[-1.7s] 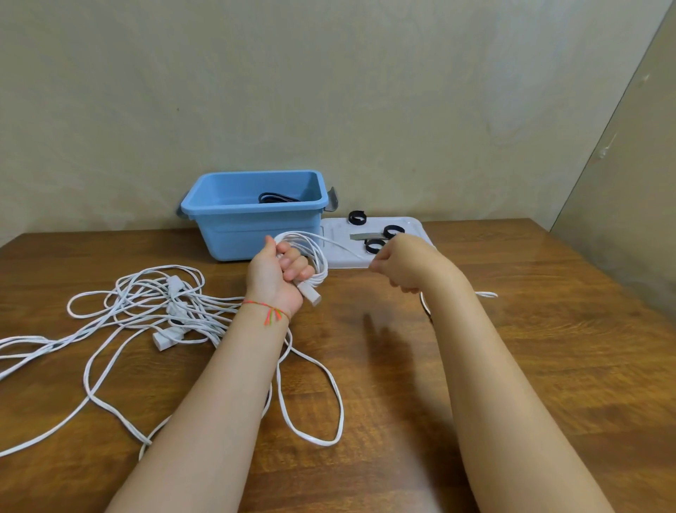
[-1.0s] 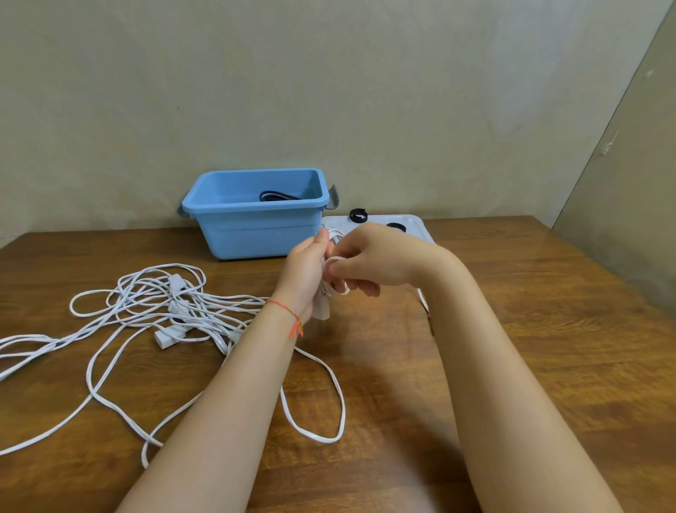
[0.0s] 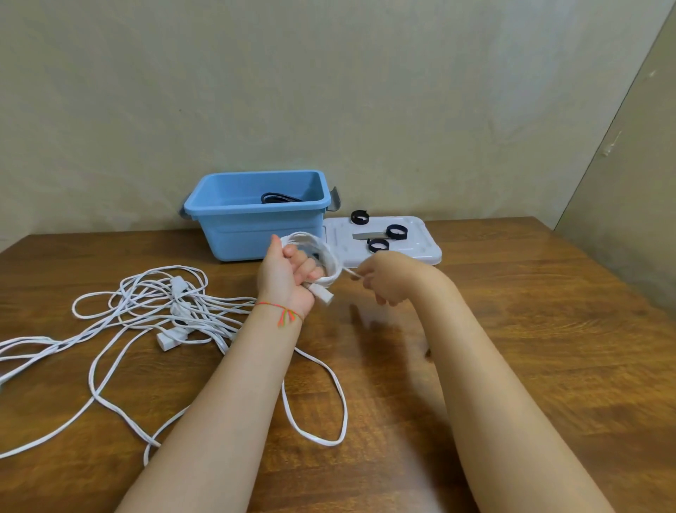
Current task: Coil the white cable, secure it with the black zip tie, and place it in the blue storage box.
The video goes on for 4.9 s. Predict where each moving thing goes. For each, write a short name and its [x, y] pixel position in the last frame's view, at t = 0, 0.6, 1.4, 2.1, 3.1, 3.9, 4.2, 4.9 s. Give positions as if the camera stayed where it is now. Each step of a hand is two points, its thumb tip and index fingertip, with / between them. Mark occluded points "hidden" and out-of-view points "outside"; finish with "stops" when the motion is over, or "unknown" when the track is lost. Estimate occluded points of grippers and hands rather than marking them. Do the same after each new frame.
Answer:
coiled white cable: [313, 261] [319, 246] [340, 310] [339, 290] [334, 307] [327, 321] [322, 320] [330, 326]
black cable tie: [378, 244] [378, 244] [378, 244] [376, 244] [348, 262] [341, 283] [344, 292] [355, 297]
left hand: [274, 234]/[289, 254] [334, 241]/[337, 261] [336, 246]/[335, 280] [324, 258]/[336, 277] [323, 247]/[340, 260] [331, 276]/[333, 273] [329, 280]/[330, 274] [337, 290]/[342, 289]
right hand: [376, 280]/[355, 281] [335, 292]/[337, 300] [326, 260]/[334, 271] [392, 246]/[382, 246] [356, 265]/[341, 260] [350, 290]/[350, 285] [356, 289]/[343, 284] [376, 277]/[375, 272]

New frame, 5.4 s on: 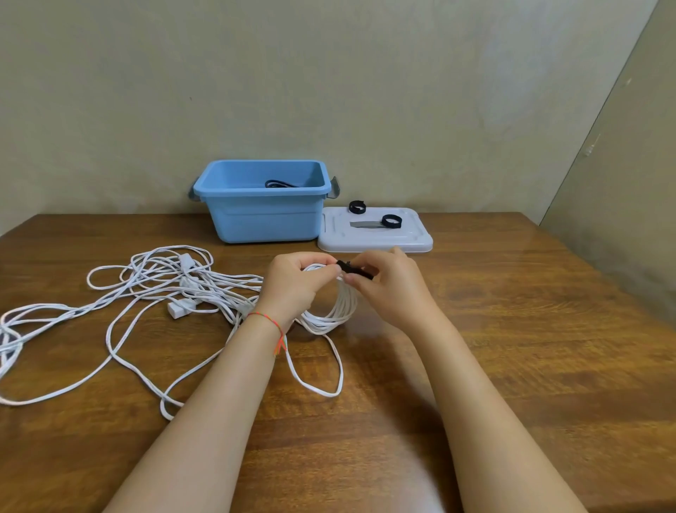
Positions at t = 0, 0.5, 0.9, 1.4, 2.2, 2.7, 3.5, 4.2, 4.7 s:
coiled white cable: [330, 304] [318, 299] [332, 301] [352, 321] [339, 297] [332, 303] [337, 311] [337, 308] [345, 318]
black cable tie: [354, 269] [332, 267] [380, 274] [386, 288] [365, 276] [349, 290] [349, 280] [354, 273] [356, 256]
left hand: [339, 265]/[340, 262] [327, 260]/[331, 258] [327, 250]/[337, 246] [363, 281]/[358, 277] [317, 257]/[321, 267] [320, 257]/[324, 268] [339, 258]/[349, 270] [336, 269]/[345, 258] [355, 268]/[355, 269]
right hand: [343, 271]/[344, 263] [336, 277]/[341, 291] [373, 260]/[369, 266] [377, 270]/[361, 276] [370, 273]/[376, 282] [340, 283]/[335, 285] [348, 282]/[352, 262] [359, 275]/[363, 268] [357, 255]/[361, 242]

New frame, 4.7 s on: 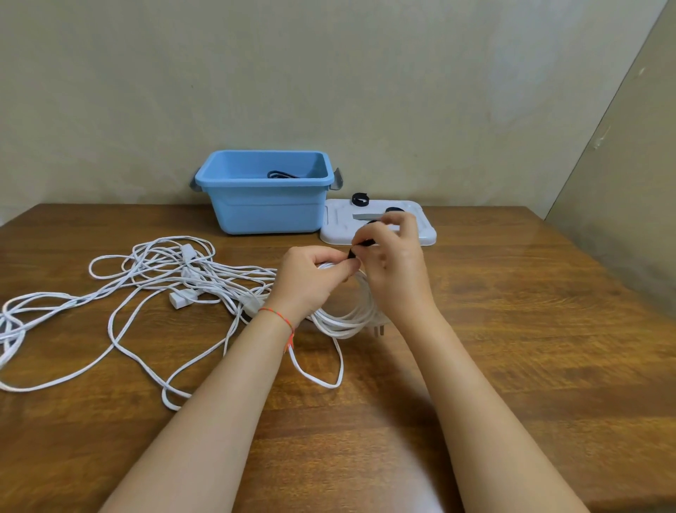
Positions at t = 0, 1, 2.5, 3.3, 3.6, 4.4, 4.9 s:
black cable tie: [359, 248] [367, 239] [368, 233] [375, 268] [369, 276] [363, 261] [365, 267]
left hand: [358, 260]/[357, 261] [363, 268]/[356, 257] [359, 268]/[352, 263] [360, 271]/[360, 260] stops
right hand: [360, 246]/[363, 234] [360, 245]/[362, 244] [363, 241]/[360, 238] [360, 256]/[351, 277] [364, 252]/[354, 280] [359, 259]/[360, 256] [362, 260]/[364, 256]

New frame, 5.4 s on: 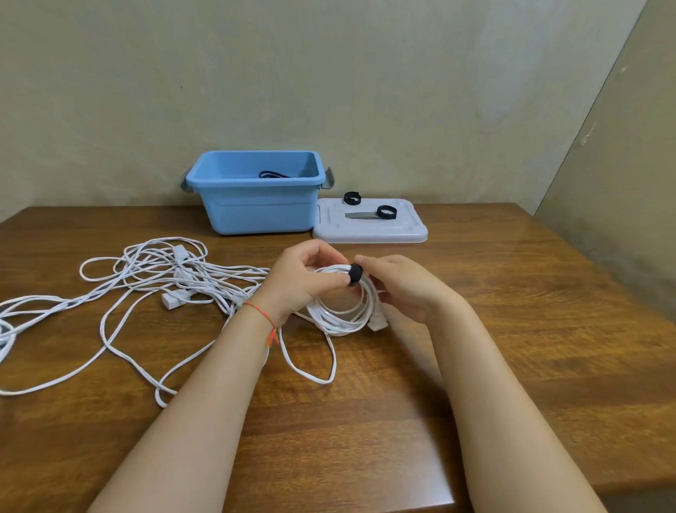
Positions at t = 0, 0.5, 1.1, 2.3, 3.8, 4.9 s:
coiled white cable: [343, 301] [353, 273] [325, 269] [260, 129] [246, 173] [246, 173]
black cable tie: [355, 274] [354, 250] [338, 248] [239, 128] hidden hidden
long white cable with plug: hidden hidden hidden hidden [279, 312] [372, 230]
left hand: [348, 279]/[345, 264] [333, 241]/[335, 242] [338, 240]/[334, 241] [242, 136]/[242, 132] [241, 273]/[262, 265] [326, 256]/[326, 260]
right hand: [353, 259]/[343, 281] [353, 241]/[339, 252] [333, 236]/[337, 253] [279, 128]/[278, 131] [253, 292]/[262, 289] [411, 240]/[416, 212]

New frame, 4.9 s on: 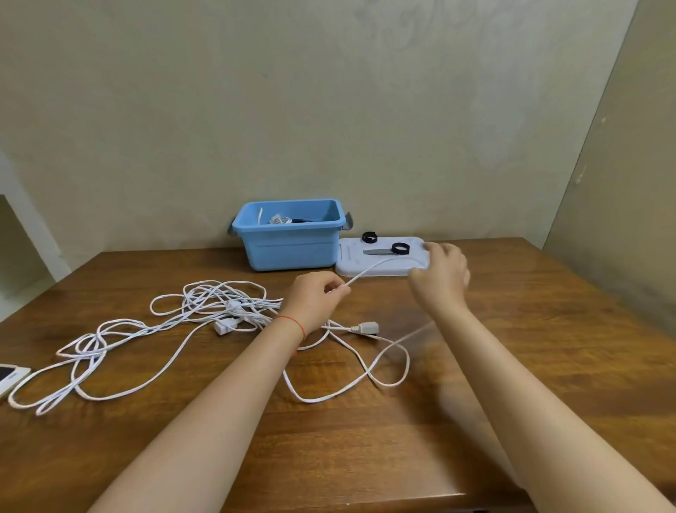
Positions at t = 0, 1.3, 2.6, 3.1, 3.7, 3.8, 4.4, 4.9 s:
tangled white cable: [211, 308] [211, 308] [211, 308] [211, 308] [207, 309] [205, 308] [214, 311] [230, 312]
long white cable with plug: [386, 262] [369, 276] [486, 316] [490, 316] [491, 339] [489, 354] [495, 360] [473, 346]
left hand: [348, 284]/[347, 288] [342, 296]/[341, 299] [318, 285]/[318, 285] [320, 319]/[329, 298] [303, 315]/[310, 292] [295, 315]/[303, 293] [333, 293]/[337, 291] [311, 290]/[314, 297]
right hand: [419, 270]/[423, 246] [381, 264]/[382, 284] [330, 339]/[345, 334] [352, 320]/[351, 318] [353, 304]/[356, 302] [358, 301]/[355, 301] [368, 278]/[365, 278] [331, 299]/[324, 293]

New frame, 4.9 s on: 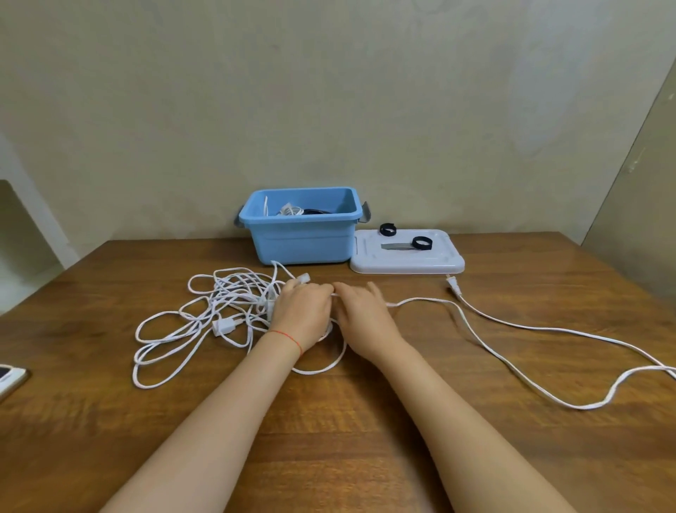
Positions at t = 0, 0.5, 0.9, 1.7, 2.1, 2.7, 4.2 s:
tangled white cable: [238, 309] [236, 321] [283, 327] [291, 322] [290, 319] [304, 327] [308, 330]
long white cable with plug: [507, 363] [503, 356] [501, 357] [516, 367] [510, 365] [517, 370] [538, 334]
left hand: [323, 291]/[327, 298] [286, 289]/[286, 291] [287, 260]/[293, 264] [287, 251]/[288, 267] [292, 247]/[297, 265] [287, 288]/[293, 290] [345, 259]/[347, 275]
right hand: [345, 302]/[337, 294] [390, 249]/[382, 254] [310, 272]/[304, 249] [378, 264]/[366, 254] [318, 270]/[319, 277] [387, 242]/[377, 248] [353, 258]/[351, 272]

